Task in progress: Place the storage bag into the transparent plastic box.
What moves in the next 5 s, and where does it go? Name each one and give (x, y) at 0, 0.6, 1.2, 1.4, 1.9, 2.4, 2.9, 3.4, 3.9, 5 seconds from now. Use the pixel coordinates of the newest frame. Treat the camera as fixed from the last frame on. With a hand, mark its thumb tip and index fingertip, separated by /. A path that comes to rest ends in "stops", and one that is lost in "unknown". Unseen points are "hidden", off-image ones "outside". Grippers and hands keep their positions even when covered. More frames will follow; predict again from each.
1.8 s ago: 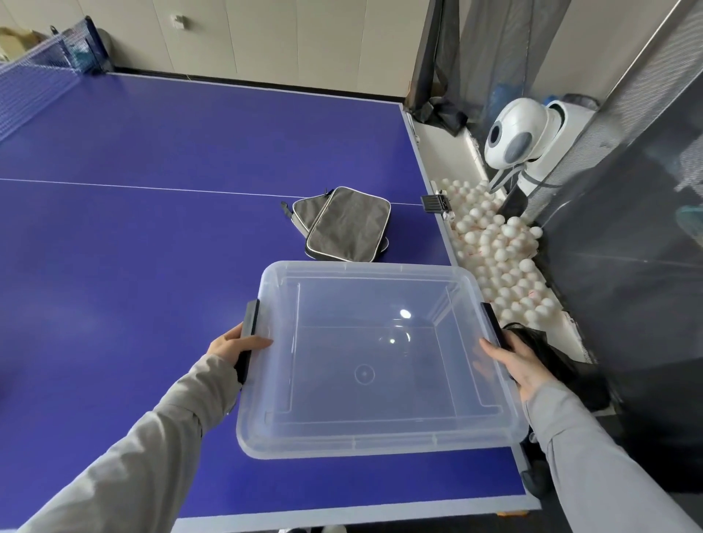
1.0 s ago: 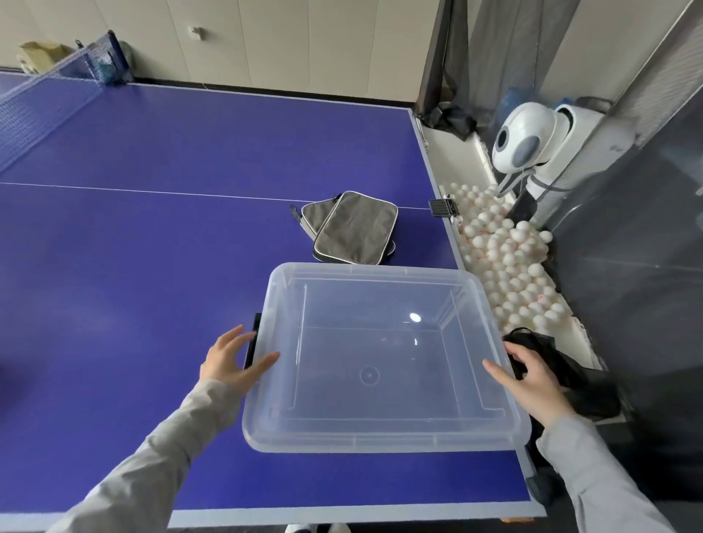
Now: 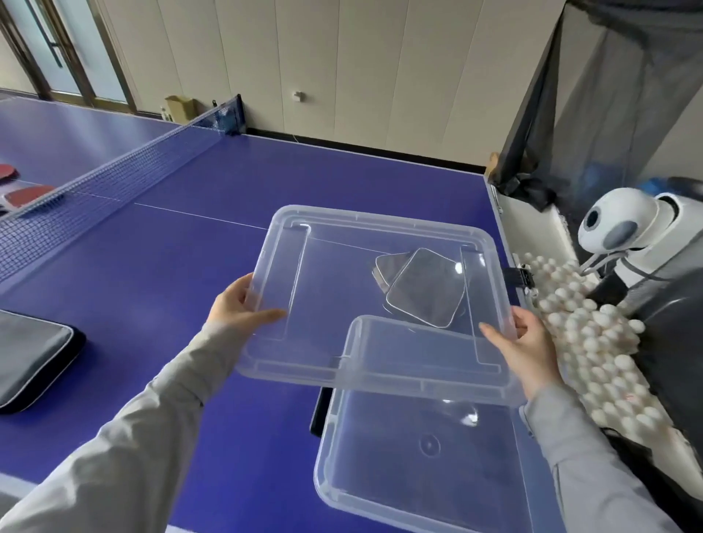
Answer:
clear plastic box lid: (381, 299) (277, 255) (280, 277) stops
gray zippered bag with white piping: (26, 358) (26, 358) (26, 358) (26, 358) (26, 358) (26, 358) (26, 358) (19, 367) (66, 345) (414, 433)
left hand: (283, 316)/(273, 281) (214, 261)/(207, 246) (229, 282)/(224, 271) (228, 281)/(224, 269) (207, 311)/(197, 289) (73, 373)/(59, 340) outside outside (8, 332)/(15, 328) (330, 379)/(331, 356)
right hand: (479, 326)/(504, 308) (334, 279)/(359, 269) (327, 302)/(348, 294) (326, 304)/(349, 294) (295, 328)/(321, 315) (196, 371)/(232, 350) (64, 371)/(112, 360) (25, 362)/(65, 359) (75, 342)/(108, 332) (503, 492)/(539, 474)

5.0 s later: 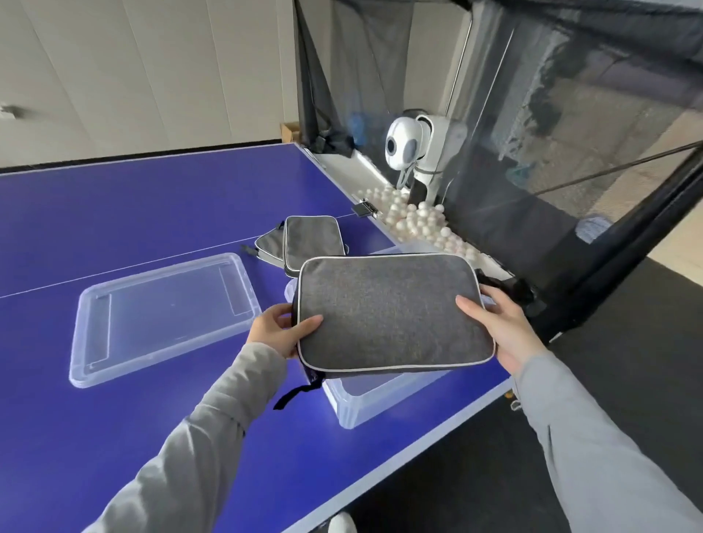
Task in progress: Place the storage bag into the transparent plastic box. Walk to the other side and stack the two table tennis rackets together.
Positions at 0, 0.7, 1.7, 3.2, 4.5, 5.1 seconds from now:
gray zippered bag with white piping: (393, 312) (399, 306) (384, 343) (394, 336) hidden hidden
left hand: (318, 320)/(303, 310) (368, 333)/(334, 316) (365, 361)/(328, 363) outside unknown
right hand: (457, 299)/(463, 283) (435, 290)/(436, 277) (415, 335)/(420, 318) (235, 478)/(207, 459) outside unknown

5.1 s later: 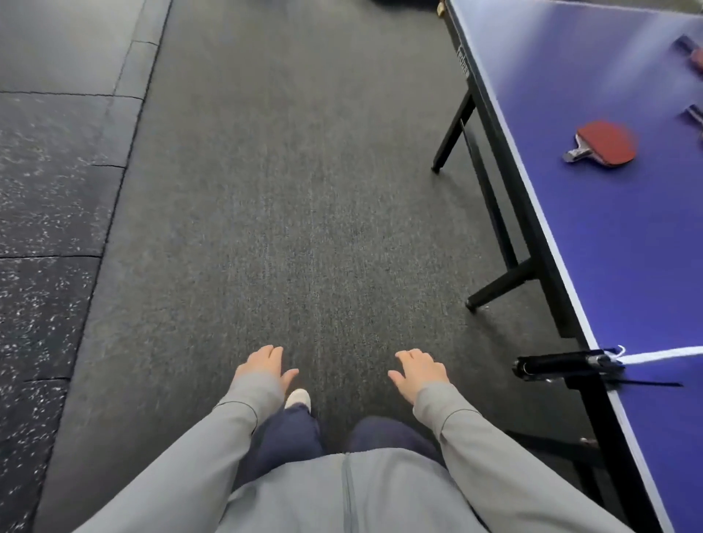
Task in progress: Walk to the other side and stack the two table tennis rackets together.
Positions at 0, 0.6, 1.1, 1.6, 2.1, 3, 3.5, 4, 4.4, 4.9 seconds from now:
red racket with gray handle: (602, 144) (602, 144) (602, 144) (602, 144) (602, 145) (601, 142) (601, 139) (598, 127) (591, 121) (599, 113)
red racket with red-black handle: outside outside outside outside outside outside outside (628, 132) (611, 132) (615, 126)
left hand: (295, 365)/(279, 343) (349, 241)/(339, 226) (442, 180)/(439, 170) (530, 147)/(532, 142) (584, 159)/(569, 151) (576, 156)/(577, 146) (573, 146)/(572, 142) (566, 135)/(572, 143) (574, 133)/(574, 141) (586, 139)/(576, 132)
right hand: (390, 366)/(398, 350) (420, 274)/(429, 272) (485, 230)/(495, 236) (537, 206)/(545, 220) (634, 211)/(639, 222) outside (680, 187)/(687, 194) (581, 137)/(589, 142) (568, 134)/(573, 145) (562, 133)/(580, 153)

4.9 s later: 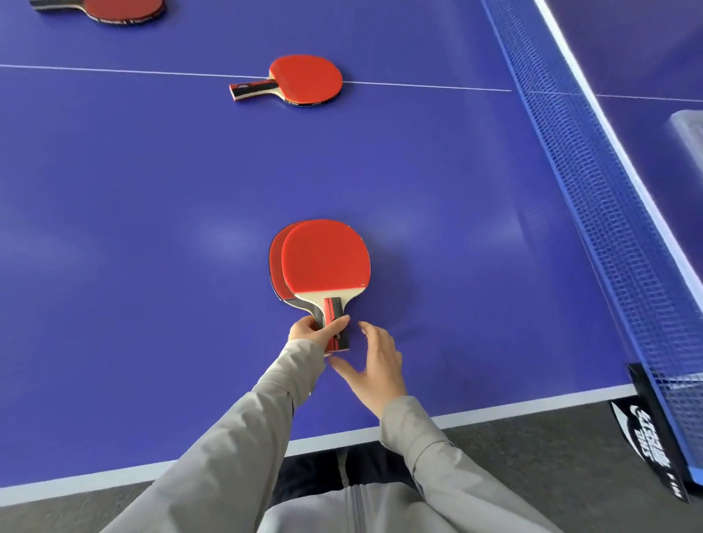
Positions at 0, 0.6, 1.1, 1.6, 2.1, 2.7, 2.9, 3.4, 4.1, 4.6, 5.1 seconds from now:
red racket with gray handle: (279, 269) (335, 282) (525, 362) outside outside outside outside outside outside outside (672, 272)
red racket with red-black handle: (326, 265) (379, 290) (567, 388) outside outside outside outside outside outside outside (670, 265)
left hand: (345, 316)/(332, 330) (375, 346)/(366, 359) (537, 451)/(525, 457) outside outside outside outside outside outside outside (693, 307)/(682, 320)
right hand: (332, 355)/(360, 321) (445, 414)/(469, 386) (567, 518)/(590, 499) outside outside outside outside outside outside outside outside

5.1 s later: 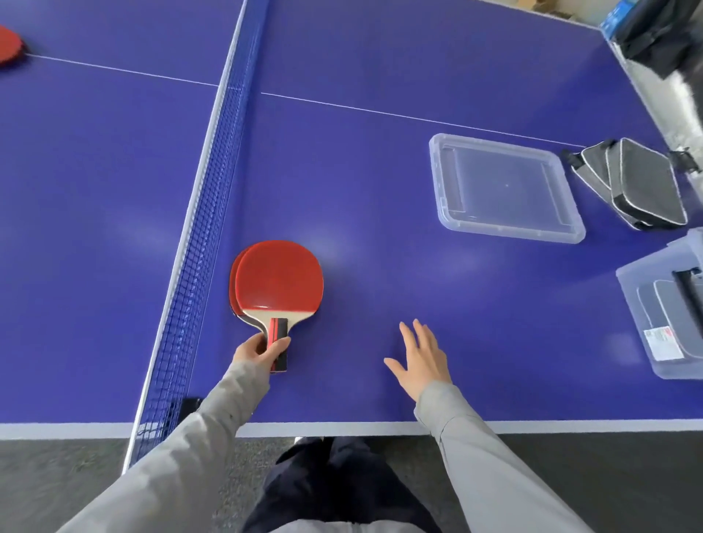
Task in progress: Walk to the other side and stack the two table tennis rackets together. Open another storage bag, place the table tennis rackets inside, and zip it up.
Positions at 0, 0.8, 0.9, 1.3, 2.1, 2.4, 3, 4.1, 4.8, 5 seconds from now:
left hand: (285, 338)/(280, 353) (280, 346)/(254, 342) (283, 352)/(249, 335) (349, 362)/(329, 314) (510, 342)/(500, 294) (616, 365)/(603, 315) outside (699, 230)/(675, 233) outside/(692, 237) outside/(694, 236)
right hand: (387, 354)/(405, 321) (388, 365)/(402, 328) (388, 365)/(403, 328) (410, 357)/(427, 322) (571, 374)/(594, 346) (673, 409)/(697, 382) outside outside (678, 200)/(678, 211) (667, 202)/(668, 210)

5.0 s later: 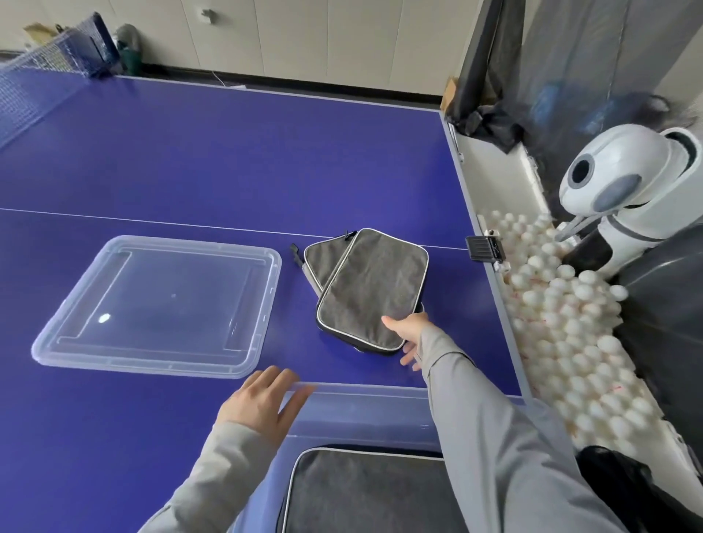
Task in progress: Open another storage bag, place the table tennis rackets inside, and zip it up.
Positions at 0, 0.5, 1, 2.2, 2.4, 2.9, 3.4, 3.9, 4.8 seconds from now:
gray zippered bag with white piping: (373, 288) (378, 273) (184, 344) outside outside outside outside outside outside
left hand: (309, 379)/(294, 391) (314, 378)/(295, 374) (46, 341)/(121, 346) outside outside outside outside outside outside
right hand: (380, 315)/(414, 321) (397, 283)/(420, 290) (185, 433)/(237, 367) outside outside outside outside outside outside

